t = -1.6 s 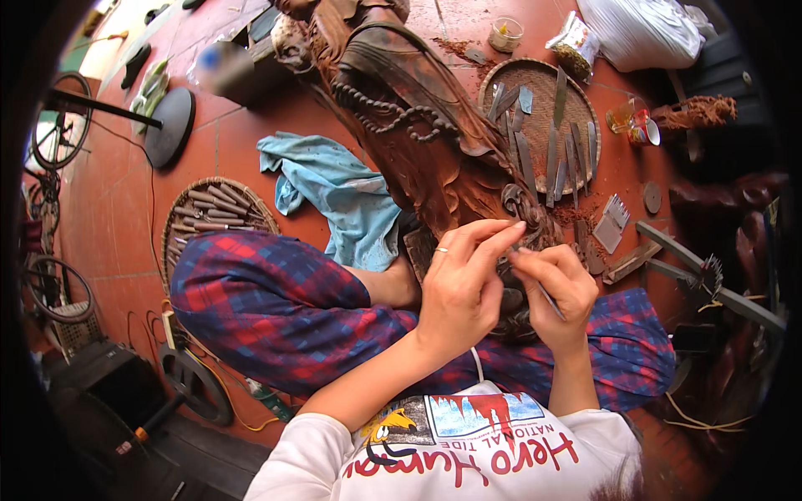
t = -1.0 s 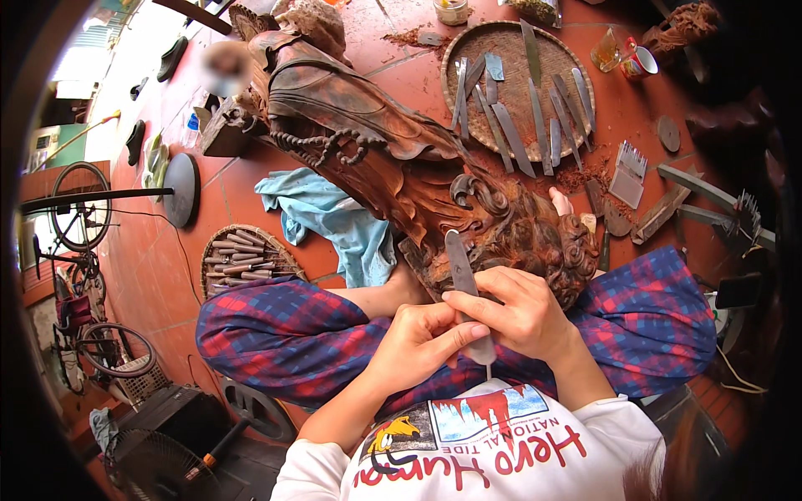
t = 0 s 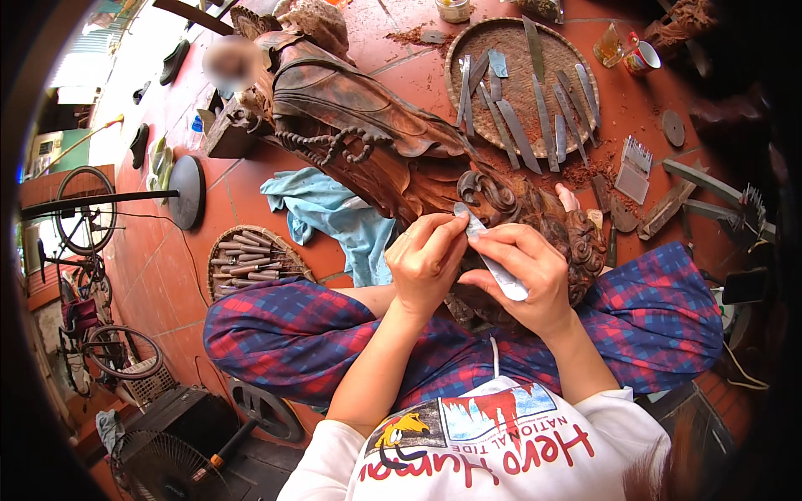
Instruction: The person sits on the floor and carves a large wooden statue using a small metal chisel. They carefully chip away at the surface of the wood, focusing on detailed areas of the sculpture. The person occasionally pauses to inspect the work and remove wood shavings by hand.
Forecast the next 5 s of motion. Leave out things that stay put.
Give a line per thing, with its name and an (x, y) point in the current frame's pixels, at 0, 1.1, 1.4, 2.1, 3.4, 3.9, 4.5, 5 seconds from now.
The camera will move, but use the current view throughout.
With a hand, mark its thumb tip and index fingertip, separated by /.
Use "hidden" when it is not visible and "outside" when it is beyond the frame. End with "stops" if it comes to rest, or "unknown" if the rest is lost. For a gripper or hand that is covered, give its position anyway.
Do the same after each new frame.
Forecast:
flat metal chisel blade with rounded ends: (490, 253) (484, 237) (483, 235) (488, 255) (488, 239) (485, 237) (494, 244) (482, 233)
right hand: (466, 278)/(478, 246) (487, 243)/(472, 224) (487, 242)/(470, 223) (464, 287)/(475, 249) (488, 249)/(474, 229) (487, 248)/(473, 227) (496, 257)/(482, 237) (486, 245)/(467, 226)

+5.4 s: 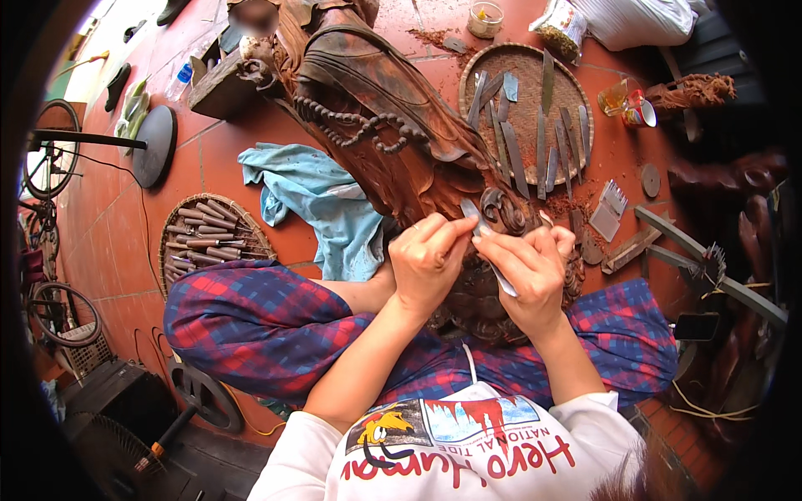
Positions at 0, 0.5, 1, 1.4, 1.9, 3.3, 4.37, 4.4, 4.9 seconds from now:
flat metal chisel blade with rounded ends: (490, 248) (497, 258) (498, 256) (503, 263) (498, 254) (496, 246) (505, 260) (503, 259) (486, 248)
left hand: (466, 232)/(473, 218) (472, 238)/(480, 224) (474, 242)/(478, 231) (478, 246)/(482, 237) (480, 247)/(483, 235) (476, 233)/(475, 225) (476, 245)/(482, 233) (477, 245)/(483, 234) (463, 232)/(471, 220)
right hand: (496, 258)/(483, 241) (502, 265)/(490, 245) (498, 263)/(490, 254) (492, 277)/(498, 256) (504, 266)/(493, 243) (499, 255)/(487, 234) (500, 264)/(494, 245) (502, 264)/(495, 245) (490, 260)/(482, 233)

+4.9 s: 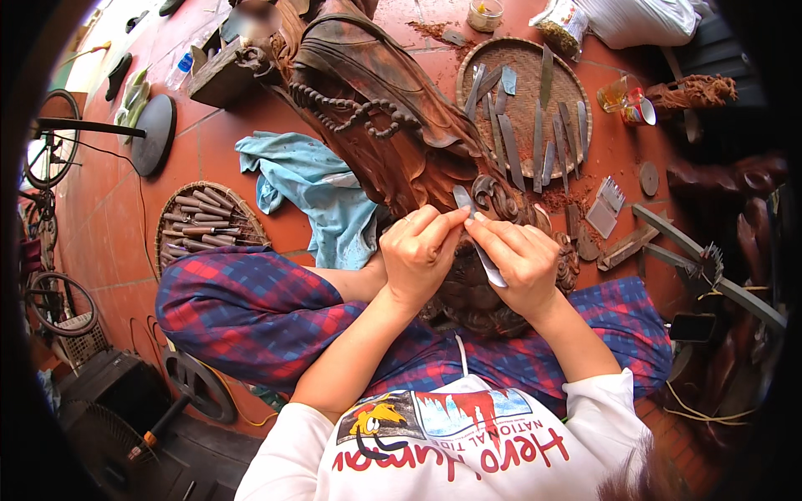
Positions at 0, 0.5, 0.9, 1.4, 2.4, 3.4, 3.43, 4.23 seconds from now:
flat metal chisel blade with rounded ends: (480, 237) (483, 245) (476, 238) (480, 241) (473, 231) (464, 266) (461, 268) (477, 230)
left hand: (457, 221)/(465, 208) (457, 226)/(468, 213) (453, 216)/(463, 204) (455, 225)/(465, 212) (445, 213)/(454, 202) (453, 244)/(455, 231) (454, 245)/(456, 232) (452, 248)/(455, 209)
right hand: (483, 249)/(476, 221) (481, 250)/(476, 223) (481, 240)/(471, 215) (476, 258)/(464, 238) (471, 255)/(470, 243) (450, 296)/(442, 269) (442, 304)/(440, 274) (456, 229)/(481, 234)

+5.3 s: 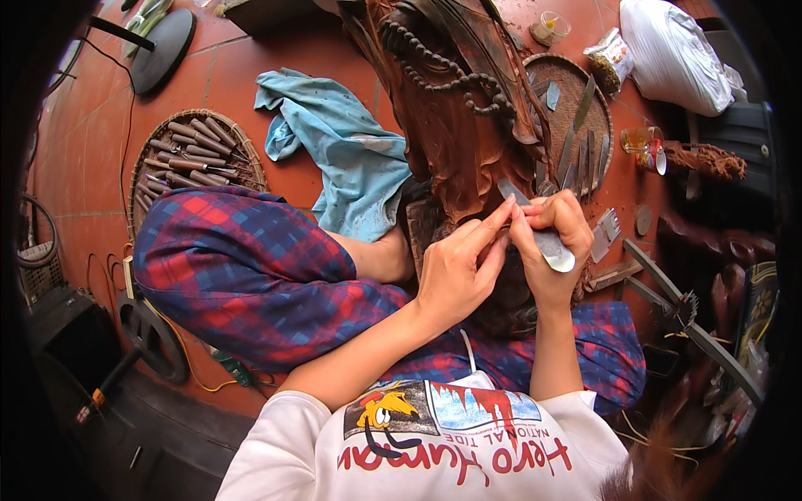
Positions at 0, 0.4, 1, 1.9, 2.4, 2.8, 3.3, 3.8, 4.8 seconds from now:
flat metal chisel blade with rounded ends: (536, 225) (533, 207) (532, 208) (529, 214) (535, 236) (514, 211) (525, 228) (538, 224) (530, 206)
left hand: (500, 241)/(510, 192) (500, 235)/(506, 181) (500, 238)/(506, 179) (503, 247)/(506, 189) (504, 255)/(508, 200) (493, 238)/(492, 188) (498, 234)/(504, 199) (506, 243)/(513, 197) (503, 248)/(502, 182)
right hand: (513, 209)/(531, 225) (512, 196)/(530, 212) (511, 195)/(531, 210) (510, 204)/(530, 217) (512, 215)/(528, 225) (495, 202)/(514, 214) (507, 222)/(531, 224) (520, 215)/(542, 225) (507, 197)/(528, 211)

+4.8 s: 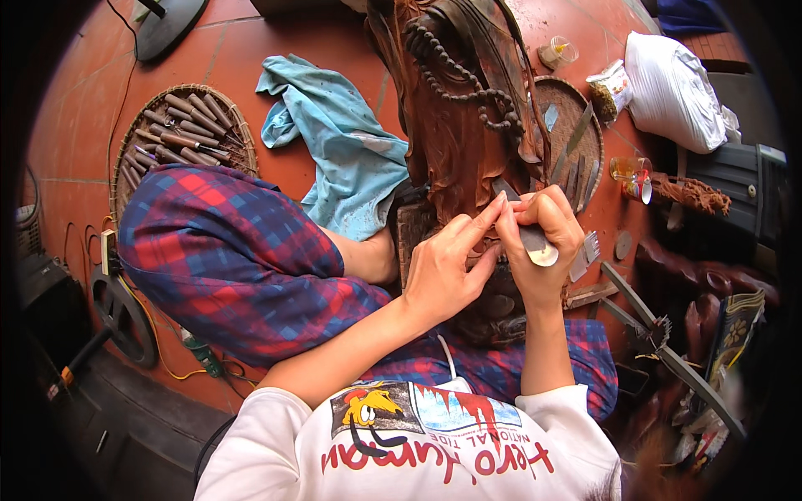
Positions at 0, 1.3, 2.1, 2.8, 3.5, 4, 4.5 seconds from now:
flat metal chisel blade with rounded ends: (525, 223) (529, 237) (537, 237) (538, 241) (539, 223) (540, 248) (507, 287)
left hand: (493, 260)/(501, 197) (492, 269)/(502, 201) (500, 278)/(509, 209) (498, 283)/(509, 213) (502, 275)/(511, 204) (499, 284)/(513, 220) (487, 259)/(502, 238)
right hand: (505, 212)/(524, 227) (507, 220)/(525, 232) (515, 215)/(533, 229) (514, 221)/(535, 235) (516, 212)/(535, 230) (518, 229)/(534, 244) (463, 289)/(501, 285)

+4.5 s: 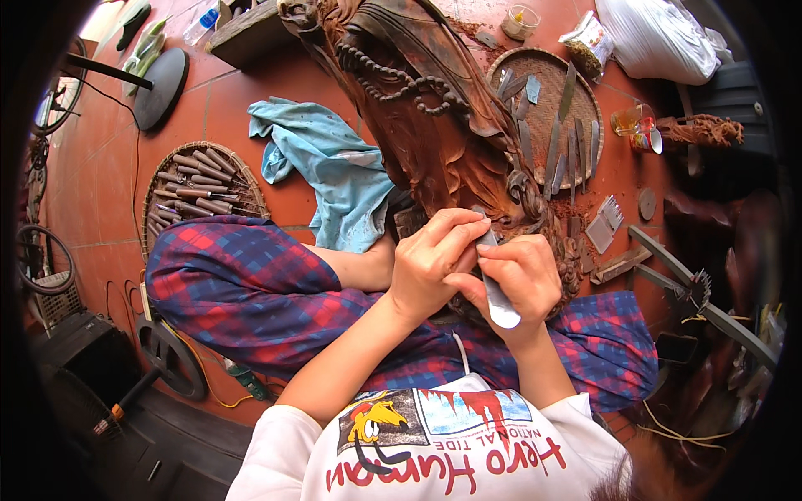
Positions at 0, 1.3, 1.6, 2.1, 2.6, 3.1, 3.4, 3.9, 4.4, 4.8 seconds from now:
flat metal chisel blade with rounded ends: (495, 268) (461, 214) (465, 219) (494, 225) (494, 209) (503, 223) (507, 222) (504, 205) (504, 199) (501, 216)
left hand: (473, 244)/(481, 219) (464, 202)/(458, 190) (465, 202)/(459, 196) (474, 206)/(472, 196) (472, 196)/(474, 180) (478, 211)/(481, 191) (480, 210)/(483, 189) (480, 207)/(484, 181) (480, 207)/(483, 180) (480, 216)/(481, 183)
right hand: (446, 277)/(484, 266) (413, 270)/(452, 266) (417, 263)/(456, 266) (454, 251)/(488, 264) (467, 230)/(494, 246) (458, 264)/(493, 216) (467, 239)/(504, 208) (486, 196)/(505, 209) (483, 193)/(503, 207) (478, 201)/(495, 211)

